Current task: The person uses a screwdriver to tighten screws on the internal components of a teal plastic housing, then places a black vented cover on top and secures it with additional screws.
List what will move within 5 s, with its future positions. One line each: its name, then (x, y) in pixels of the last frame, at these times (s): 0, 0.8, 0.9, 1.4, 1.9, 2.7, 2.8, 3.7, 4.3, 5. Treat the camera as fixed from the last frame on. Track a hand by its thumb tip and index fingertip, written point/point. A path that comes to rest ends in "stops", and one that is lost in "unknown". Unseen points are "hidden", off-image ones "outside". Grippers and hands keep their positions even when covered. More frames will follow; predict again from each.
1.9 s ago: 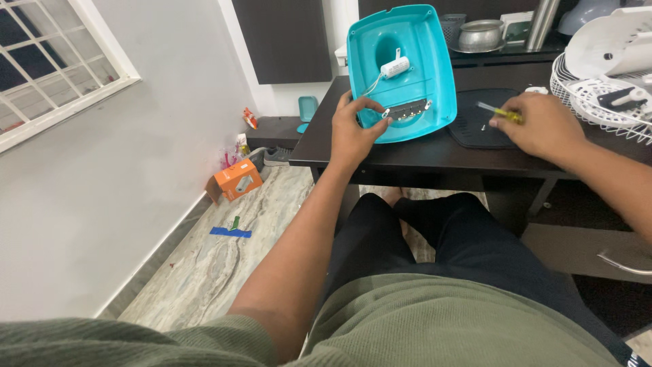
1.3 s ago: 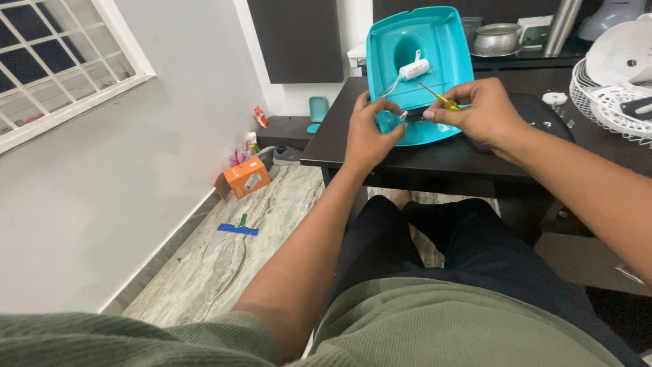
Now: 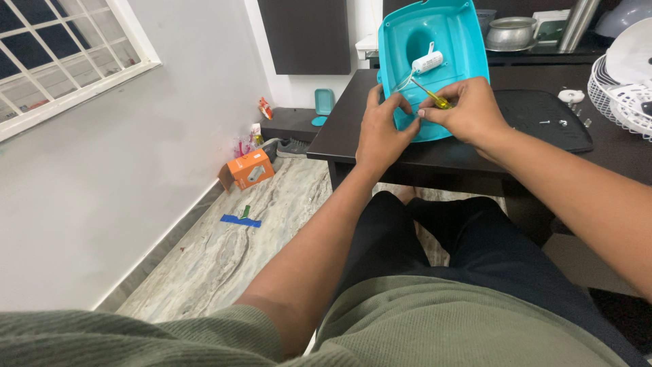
yellow-handled screwdriver: (434, 97) (440, 91) (443, 91) (438, 94) (431, 102) (424, 106) (421, 105) (429, 99) (432, 97) (449, 97)
right hand: (422, 115)/(423, 108) (421, 114)/(423, 109) (424, 113)/(424, 109) (423, 113)/(426, 103) (419, 115)/(422, 107) (419, 116)/(421, 108) (420, 117)/(421, 107) (423, 114)/(425, 105) (423, 114)/(425, 93) (446, 109)/(442, 96)

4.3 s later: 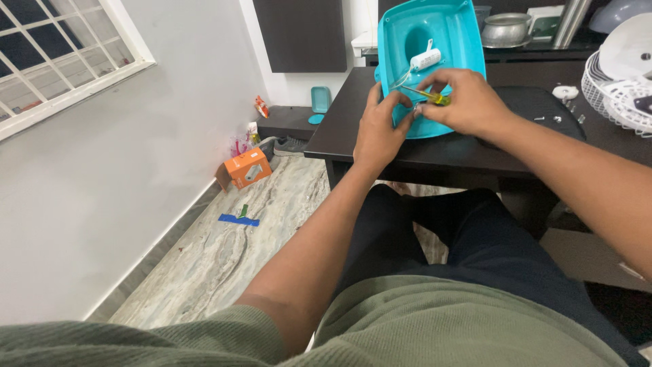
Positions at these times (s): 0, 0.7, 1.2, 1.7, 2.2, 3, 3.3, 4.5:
yellow-handled screwdriver: (429, 96) (447, 96) (445, 98) (442, 100) (436, 102) (436, 103) (434, 101) (436, 96)
right hand: (421, 113)/(422, 92) (444, 108)/(440, 95) (443, 111)/(439, 99) (438, 110)/(436, 96) (442, 115)/(437, 96) (440, 110)/(437, 94) (430, 105)/(442, 102) (430, 109)/(432, 96)

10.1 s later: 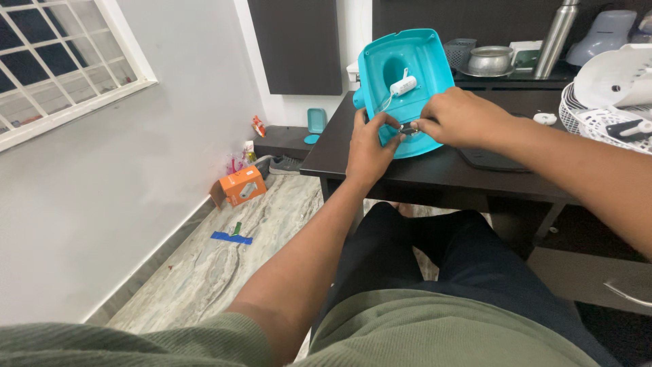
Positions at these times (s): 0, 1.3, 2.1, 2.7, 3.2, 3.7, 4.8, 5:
right hand: (415, 127)/(427, 128) (420, 135)/(421, 126) (418, 132)/(426, 130) (416, 131)/(426, 130) (421, 138)/(434, 135) (428, 137)/(424, 129) (423, 143)/(426, 135) (422, 141)/(427, 138)

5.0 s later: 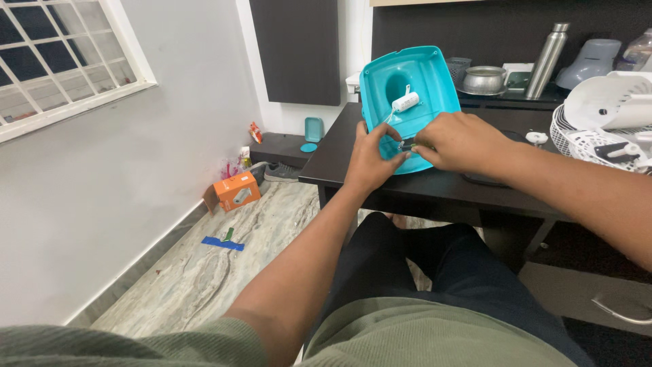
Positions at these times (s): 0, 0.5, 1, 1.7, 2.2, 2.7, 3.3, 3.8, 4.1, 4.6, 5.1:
yellow-handled screwdriver: (416, 147) (414, 145) (415, 144) (453, 150) (475, 132) (472, 133) (461, 140) (456, 139) (456, 138) (424, 146) (427, 146)
right hand: (421, 154)/(425, 151) (415, 150)/(419, 152) (415, 145)/(422, 146) (442, 155)/(444, 149) (467, 138)/(468, 129) (464, 140)/(466, 133) (457, 147)/(461, 144) (459, 139)/(463, 145) (462, 136)/(459, 150) (418, 155)/(419, 146) (417, 150)/(422, 143)

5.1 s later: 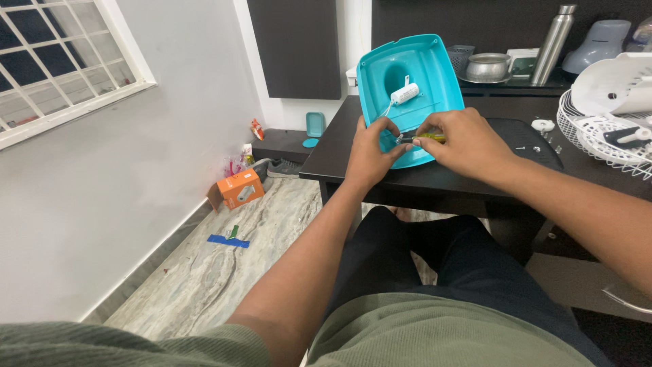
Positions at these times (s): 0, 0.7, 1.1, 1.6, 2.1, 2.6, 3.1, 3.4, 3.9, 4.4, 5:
yellow-handled screwdriver: (428, 138) (409, 142) (409, 138) (474, 131) (513, 149) (502, 149) (507, 153) (501, 156) (501, 153) (499, 153) hidden
white cylindrical capacitor: (404, 94) (404, 94) (404, 94) (404, 94) (404, 94) (418, 98) (415, 98) (410, 98) (425, 106) (423, 115) (446, 128)
left hand: (410, 149)/(395, 134) (409, 149)/(398, 128) (411, 149)/(400, 129) (406, 154)/(395, 121) (402, 133)/(383, 120) (412, 108)/(418, 84) (397, 102)/(411, 82) (398, 110)/(410, 69) (423, 119)/(428, 84) (417, 123)/(427, 99) (446, 141)/(446, 121)
right hand: (418, 142)/(423, 134) (408, 149)/(416, 151) (409, 144)/(411, 146) (463, 129)/(462, 126) (505, 153)/(508, 144) (503, 159)/(506, 145) (497, 155)/(498, 145) (489, 165)/(486, 158) (492, 163)/(491, 157) (496, 163)/(493, 153) (460, 118)/(463, 108)

